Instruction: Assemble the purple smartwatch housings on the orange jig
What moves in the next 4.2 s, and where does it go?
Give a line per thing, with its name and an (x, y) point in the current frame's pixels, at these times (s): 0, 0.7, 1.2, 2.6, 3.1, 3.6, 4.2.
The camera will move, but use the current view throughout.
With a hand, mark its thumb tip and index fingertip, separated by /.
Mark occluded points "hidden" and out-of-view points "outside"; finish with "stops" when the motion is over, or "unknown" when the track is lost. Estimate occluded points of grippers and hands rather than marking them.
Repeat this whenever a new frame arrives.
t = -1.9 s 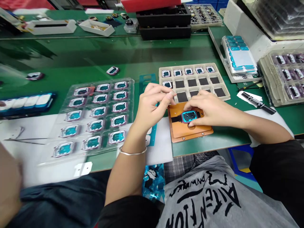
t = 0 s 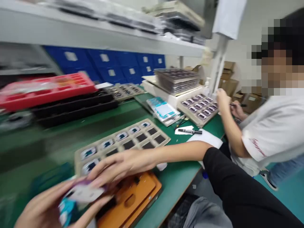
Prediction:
purple smartwatch housing: (85, 192) (48, 219) (72, 210) (40, 227) (67, 197) outside outside
blue film strip with white stickers: (64, 206) (64, 206) (64, 206) (64, 206) (64, 206) (70, 208) outside
white backing paper: (86, 192) (90, 194) (100, 195) (125, 164) hidden hidden hidden
left hand: (114, 177)/(94, 159) (118, 204)/(88, 176) (121, 208)/(103, 176) outside/(41, 209) (47, 190)/(49, 180) (77, 205)/(59, 208) (41, 203)/outside
right hand: (90, 190)/(100, 171) (90, 192)/(82, 194) (94, 194)/(98, 188) (127, 168)/(131, 166) (97, 177)/(94, 169) unknown

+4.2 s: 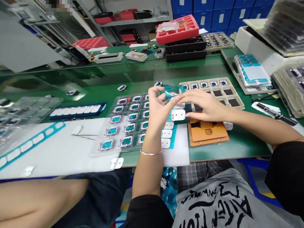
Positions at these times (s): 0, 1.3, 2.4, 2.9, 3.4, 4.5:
blue film strip with white stickers: (171, 120) (185, 113) (188, 105) (188, 106) (187, 106) (176, 116)
black watch screen: hidden (204, 110) (206, 123) (206, 122) (206, 122) (204, 125)
left hand: (179, 99)/(163, 90) (177, 97)/(180, 95) (186, 106)/(190, 106) (187, 106)/(191, 107) (186, 107)/(190, 107) (172, 96)/(170, 86)
right hand: (186, 113)/(179, 106) (206, 111)/(202, 106) (205, 124)/(208, 128) (205, 124)/(206, 127) (205, 123)/(206, 128) (202, 125)/(210, 127)

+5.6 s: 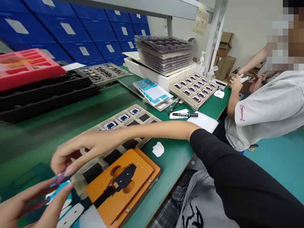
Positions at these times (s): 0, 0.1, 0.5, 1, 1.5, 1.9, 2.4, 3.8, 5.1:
purple smartwatch housing: (61, 178) (66, 181) (84, 177) (113, 148) (138, 158) (123, 175) (125, 176) hidden (61, 208)
black watch screen: (123, 177) (123, 177) (124, 177) (124, 177) (131, 172) hidden hidden hidden hidden
right hand: (53, 170)/(61, 178) (52, 174)/(58, 181) (85, 192)/(96, 183) (116, 156)/(96, 151) (142, 162)/(129, 161) (125, 183)/(118, 181) (127, 185)/(120, 181) (96, 222)/(62, 220) (72, 203)/(74, 198)

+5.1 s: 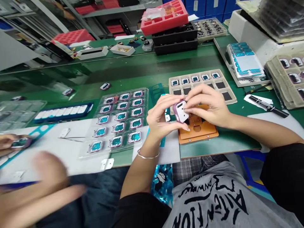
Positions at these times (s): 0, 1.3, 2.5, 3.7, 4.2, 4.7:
purple smartwatch housing: (181, 111) (159, 101) (162, 90) (136, 86) stops
blue film strip with white stickers: (161, 114) (161, 114) (161, 114) (156, 122) (152, 125) (146, 124)
white backing paper: (182, 112) (219, 119) hidden hidden hidden hidden
left hand: (191, 133)/(181, 101) (137, 96)/(168, 89) (158, 87)/(172, 91) (178, 96)/(170, 92) (177, 98)/(163, 84) (178, 97)/(174, 104)
right hand: (185, 112)/(184, 110) (218, 117)/(220, 112) (179, 93)/(173, 95) unknown

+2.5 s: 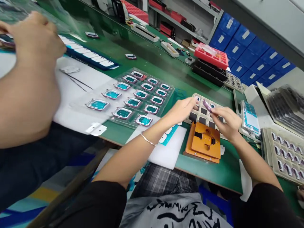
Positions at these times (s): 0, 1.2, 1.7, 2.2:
purple smartwatch housing: (208, 106) (180, 87) stops
blue film strip with white stickers: (171, 130) (185, 124) (183, 124) (182, 121)
left hand: (199, 100)/(200, 107) (203, 114)/(200, 108) (204, 115)/(202, 101) (208, 115)/(203, 118)

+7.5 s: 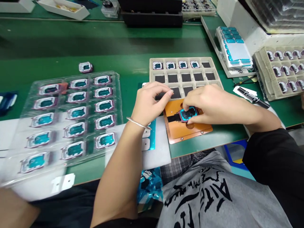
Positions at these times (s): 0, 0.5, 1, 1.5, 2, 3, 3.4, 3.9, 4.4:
purple smartwatch housing: (188, 114) (187, 115) (187, 116) (187, 116) (184, 110) (176, 102) (152, 89) (135, 86) (123, 60)
white backing paper: hidden hidden hidden hidden hidden (178, 103) (211, 59) (212, 111) (213, 112)
left hand: (172, 93)/(171, 97) (172, 93)/(172, 99) (156, 82)/(156, 87) (144, 73)/(148, 82) (159, 92)/(163, 80) (188, 118)/(176, 89) (173, 106)/(157, 70) (126, 96)/(151, 65) (139, 63)/(125, 63)
right hand: (189, 120)/(188, 113) (188, 122)/(188, 115) (177, 129)/(161, 103) (168, 118)/(151, 105) (183, 120)/(183, 106) (169, 98)/(174, 95) (212, 53)/(213, 64) (209, 108)/(211, 110) (216, 109)/(215, 109)

